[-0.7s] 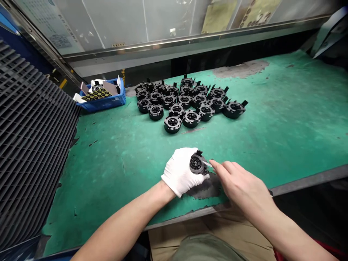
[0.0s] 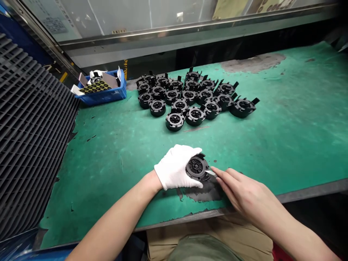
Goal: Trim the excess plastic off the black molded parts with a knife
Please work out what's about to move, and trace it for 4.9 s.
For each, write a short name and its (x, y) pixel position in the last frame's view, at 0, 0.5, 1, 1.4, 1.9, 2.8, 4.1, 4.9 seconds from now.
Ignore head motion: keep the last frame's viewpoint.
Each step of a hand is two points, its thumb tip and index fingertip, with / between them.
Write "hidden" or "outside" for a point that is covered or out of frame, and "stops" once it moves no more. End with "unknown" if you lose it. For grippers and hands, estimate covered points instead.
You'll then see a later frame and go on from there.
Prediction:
utility knife: (213, 173) (210, 174) (232, 171) (228, 166) (222, 155) (218, 162) (244, 177) (230, 182)
round black molded part: (197, 167) (197, 168) (197, 167) (199, 166) (202, 160) (195, 157) (204, 155) (197, 164)
left hand: (204, 189)/(202, 153) (202, 180)/(203, 157) (201, 192)/(200, 148) (204, 188)/(197, 154) (198, 169)/(198, 148) (187, 146)/(192, 143) (193, 158)/(191, 140) (204, 179)/(199, 148)
right hand: (219, 181)/(210, 169) (234, 188)/(210, 173) (229, 174)/(222, 158) (223, 168)/(216, 158) (212, 155)/(215, 158) (207, 160)/(208, 157) (227, 161)/(217, 164) unknown

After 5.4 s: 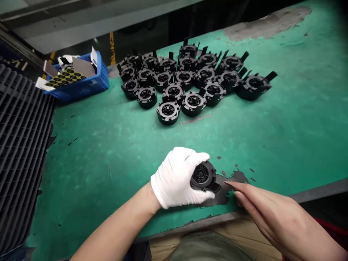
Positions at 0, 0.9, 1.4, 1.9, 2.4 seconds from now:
round black molded part: (203, 176) (208, 180) (209, 181) (199, 182) hidden
left hand: (215, 196)/(208, 156) (216, 191)/(219, 168) (220, 195)/(219, 171) (202, 190)/(205, 165) unknown
right hand: (235, 197)/(220, 184) (232, 190)/(223, 187) (228, 192)/(227, 200) unknown

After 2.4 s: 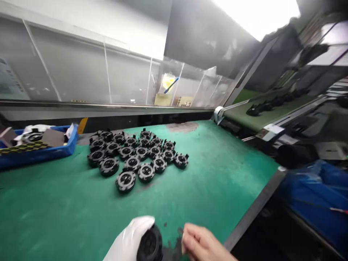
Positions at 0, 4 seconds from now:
right hand: (186, 226)/(190, 244) (193, 173)/(182, 183)

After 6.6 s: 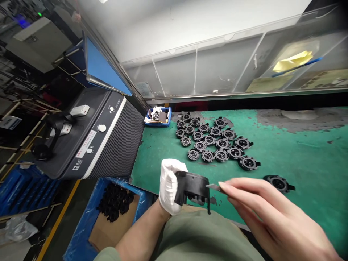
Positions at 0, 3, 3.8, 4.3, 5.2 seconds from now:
utility knife: (217, 188) outside outside outside (333, 235)
round black molded part: (192, 189) hidden (157, 144) stops
round black molded part: (278, 184) (278, 184) (276, 187) (295, 207) outside
round black molded part: hidden hidden hidden outside (333, 225)
right hand: (235, 205)/(216, 196) outside unknown

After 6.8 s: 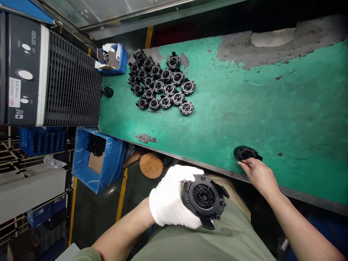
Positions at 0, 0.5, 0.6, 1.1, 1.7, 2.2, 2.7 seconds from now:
utility knife: (246, 163) (247, 164) (247, 164) (269, 178) (281, 171) (290, 195) (286, 190)
round black molded part: (204, 197) (204, 200) (202, 194) (233, 122) (300, 103) stops
round black molded part: (246, 154) (247, 155) (247, 155) (269, 166) (277, 158) (246, 169) (239, 175)
left hand: (208, 226)/(197, 188) (209, 227)/(190, 200) (205, 218)/(192, 187) (242, 124)/(234, 118) (282, 128)/(271, 129) (238, 146)/(253, 153) (226, 149)/(246, 160)
right hand: (237, 163)/(240, 161) (237, 164)/(241, 161) (236, 164)/(240, 160) (261, 178)/(267, 175) (273, 177)/(276, 171) (281, 194)/(276, 183) (274, 198)/(276, 188)

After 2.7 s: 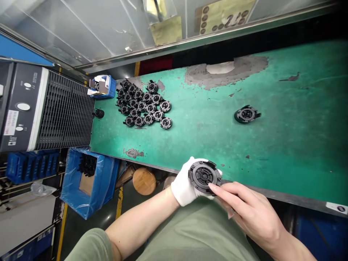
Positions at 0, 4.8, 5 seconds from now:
utility knife: (226, 183) hidden (190, 151)
round black molded part: (205, 177) (101, 159) (97, 163)
left hand: (193, 156)/(210, 164) (93, 145)/(100, 150) (88, 147)/(93, 152)

